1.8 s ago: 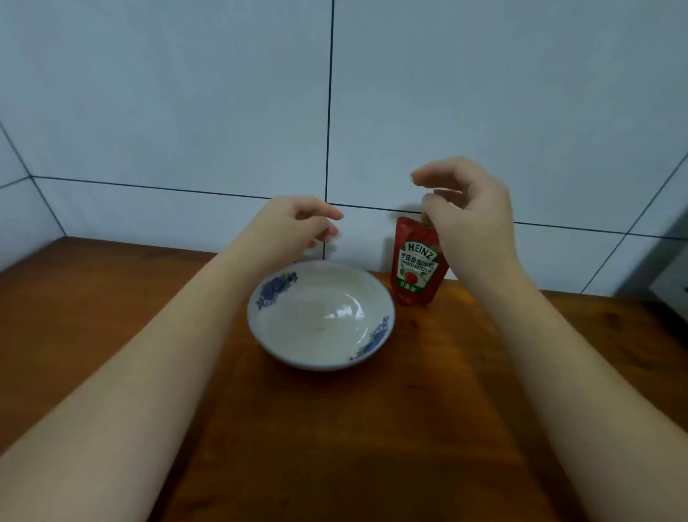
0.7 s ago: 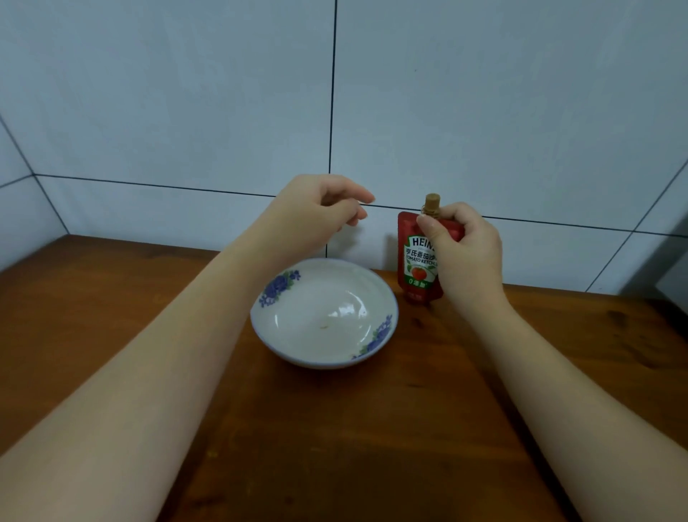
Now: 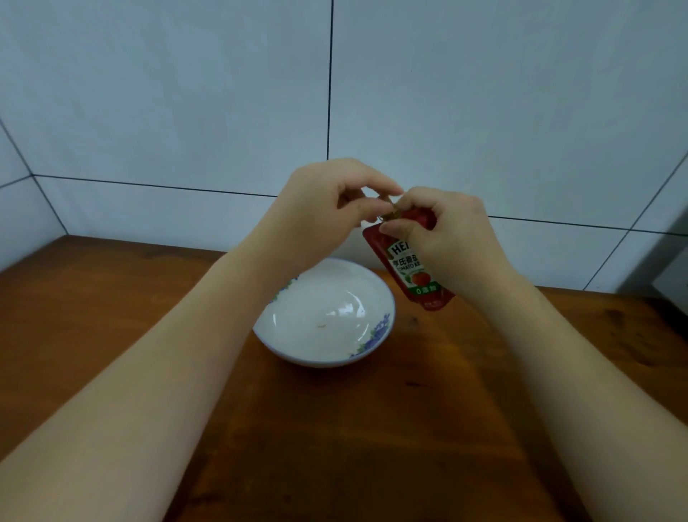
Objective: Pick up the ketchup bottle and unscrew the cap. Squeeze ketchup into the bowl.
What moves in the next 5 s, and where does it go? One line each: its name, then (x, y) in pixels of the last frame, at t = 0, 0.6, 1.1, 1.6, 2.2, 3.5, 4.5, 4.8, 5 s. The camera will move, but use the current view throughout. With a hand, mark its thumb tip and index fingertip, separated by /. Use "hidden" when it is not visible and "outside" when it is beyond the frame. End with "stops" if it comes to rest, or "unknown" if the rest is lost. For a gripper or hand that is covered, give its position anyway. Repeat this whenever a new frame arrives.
small gold screw cap: (384, 199) (376, 197) (375, 205) (372, 204) (367, 212) hidden (256, 270) hidden hidden
left hand: (378, 203)/(397, 185) (361, 194)/(379, 188) (363, 201)/(375, 206) (373, 198)/(376, 199) (380, 198)/(378, 204) (263, 245)/(274, 250) (337, 222)/(349, 190) (383, 260)/(373, 231) (390, 249)/(373, 243)
right hand: (383, 219)/(388, 218) (380, 210)/(379, 220) (379, 220)/(384, 230) (376, 218)/(384, 230) (375, 224)/(381, 233) (381, 219)/(385, 229) (380, 225)/(381, 237) (383, 219)/(385, 235) (385, 214)/(400, 229)

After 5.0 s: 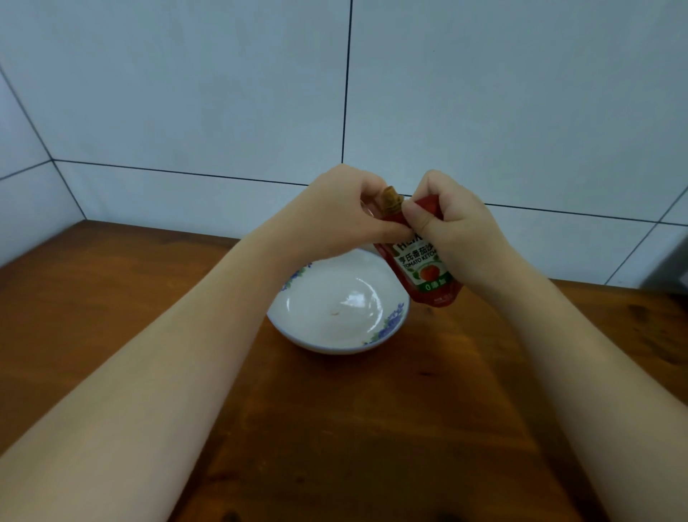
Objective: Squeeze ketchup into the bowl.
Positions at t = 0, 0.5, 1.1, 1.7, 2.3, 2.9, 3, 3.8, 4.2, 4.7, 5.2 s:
red Heinz ketchup pouch: (417, 253) (419, 248) (397, 207) (396, 217) (393, 214) (387, 221) (383, 224) (380, 231) (380, 235) stops
left hand: (407, 236)/(389, 230) (413, 224)/(403, 215) (375, 190)/(365, 191) (369, 229)/(369, 208) (376, 222)/(363, 219) (382, 233)/(375, 220) (382, 226)/(376, 220) (377, 236)/(375, 226) (377, 238)/(375, 231) stops
right hand: (402, 201)/(418, 216) (407, 213)/(407, 204) (394, 236)/(396, 204) (409, 199)/(408, 202) (399, 193)/(381, 198) (392, 197)/(377, 204) (389, 198)/(372, 202) (390, 203)/(371, 208) (389, 207)/(370, 212) (389, 209)/(373, 214) (388, 212)/(370, 219)

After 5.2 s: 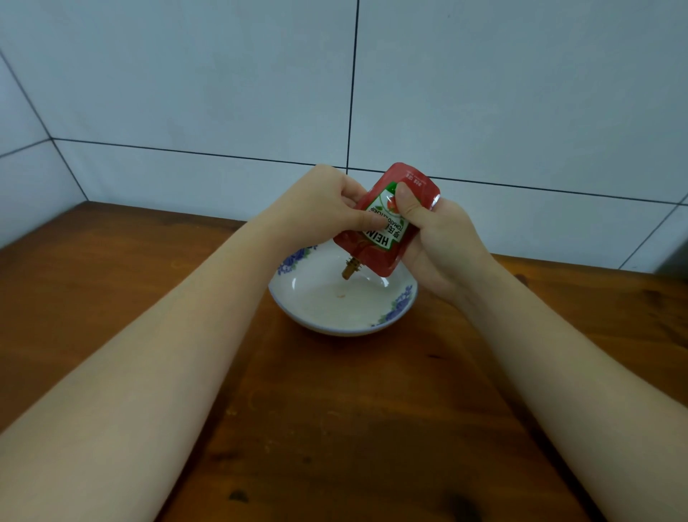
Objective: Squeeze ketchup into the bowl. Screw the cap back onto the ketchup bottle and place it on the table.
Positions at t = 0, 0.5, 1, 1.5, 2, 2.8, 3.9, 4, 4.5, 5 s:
red Heinz ketchup pouch: (387, 219) (388, 219) (391, 215) (390, 216) (394, 214) (394, 213) (401, 167) (399, 167) (412, 194) (418, 204)
left hand: (388, 220)/(383, 214) (389, 219)/(383, 214) (390, 217)/(383, 210) (390, 218)/(385, 211) (389, 217)/(385, 213) (393, 212)/(392, 196) (401, 170)/(409, 172) (387, 150)/(403, 165) (390, 152)/(407, 174) (325, 132)/(346, 148)
right hand: (397, 191)/(378, 199) (396, 188)/(379, 197) (398, 183)/(381, 195) (397, 185)/(382, 195) (397, 185)/(383, 195) (398, 195)/(408, 177) (410, 171)/(389, 170) (404, 171)/(384, 171) (395, 175)/(383, 171) (410, 164)/(401, 169)

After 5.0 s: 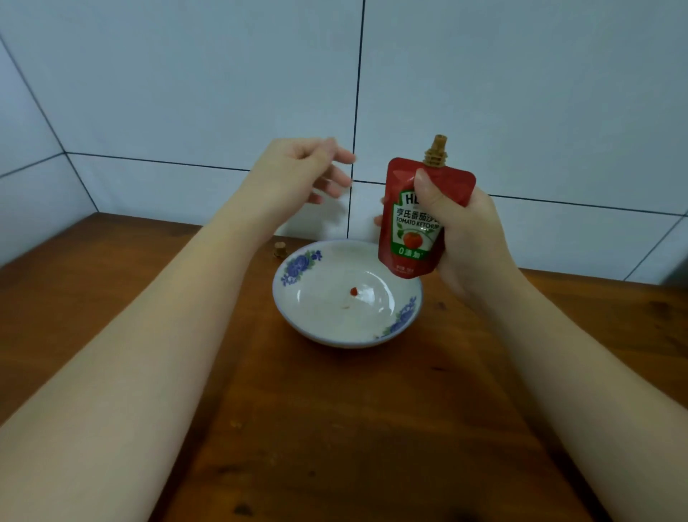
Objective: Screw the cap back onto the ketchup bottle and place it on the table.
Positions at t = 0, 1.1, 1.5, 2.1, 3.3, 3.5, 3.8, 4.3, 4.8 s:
red Heinz ketchup pouch: (421, 217) (430, 228) (428, 231) (424, 230) (425, 220) (424, 222) (424, 221) stops
small gold screw cap: (281, 250) (352, 187) (391, 154) (403, 172) (394, 185) (396, 190) stops
left hand: (330, 148)/(350, 162) (300, 212)/(298, 213) (380, 153)/(387, 154) (397, 166)/(399, 169) (401, 164)/(397, 175) (396, 180)/(395, 185) (404, 170)/(395, 185) (396, 181)/(396, 189) (401, 177)/(396, 189)
right hand: (413, 179)/(405, 183) (409, 186)/(416, 214) (405, 190)/(411, 209) (400, 196)/(405, 215) (398, 199)/(394, 211) (396, 202)/(394, 210) (399, 201)/(396, 212) stops

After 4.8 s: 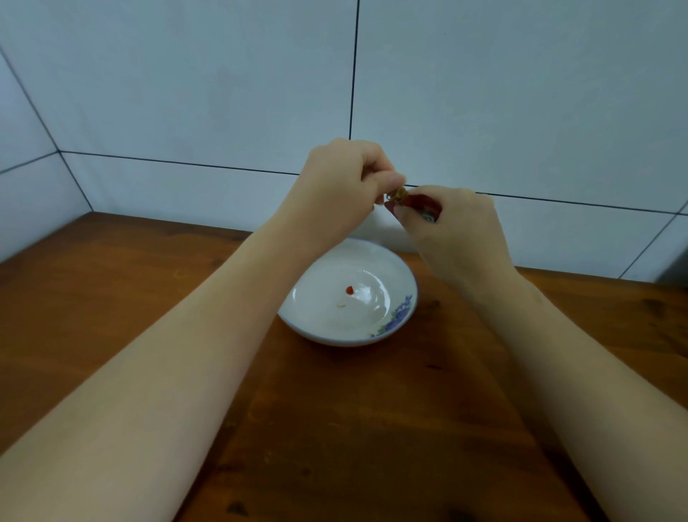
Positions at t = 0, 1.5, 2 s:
red Heinz ketchup pouch: (421, 215) (441, 233) (439, 239)
small gold screw cap: (394, 192) (459, 171) (452, 181)
left hand: (396, 176)/(391, 188) (329, 154)/(333, 187) (293, 205)/(307, 203)
right hand: (397, 197)/(392, 206) (432, 197)/(431, 209) (426, 221)/(427, 209)

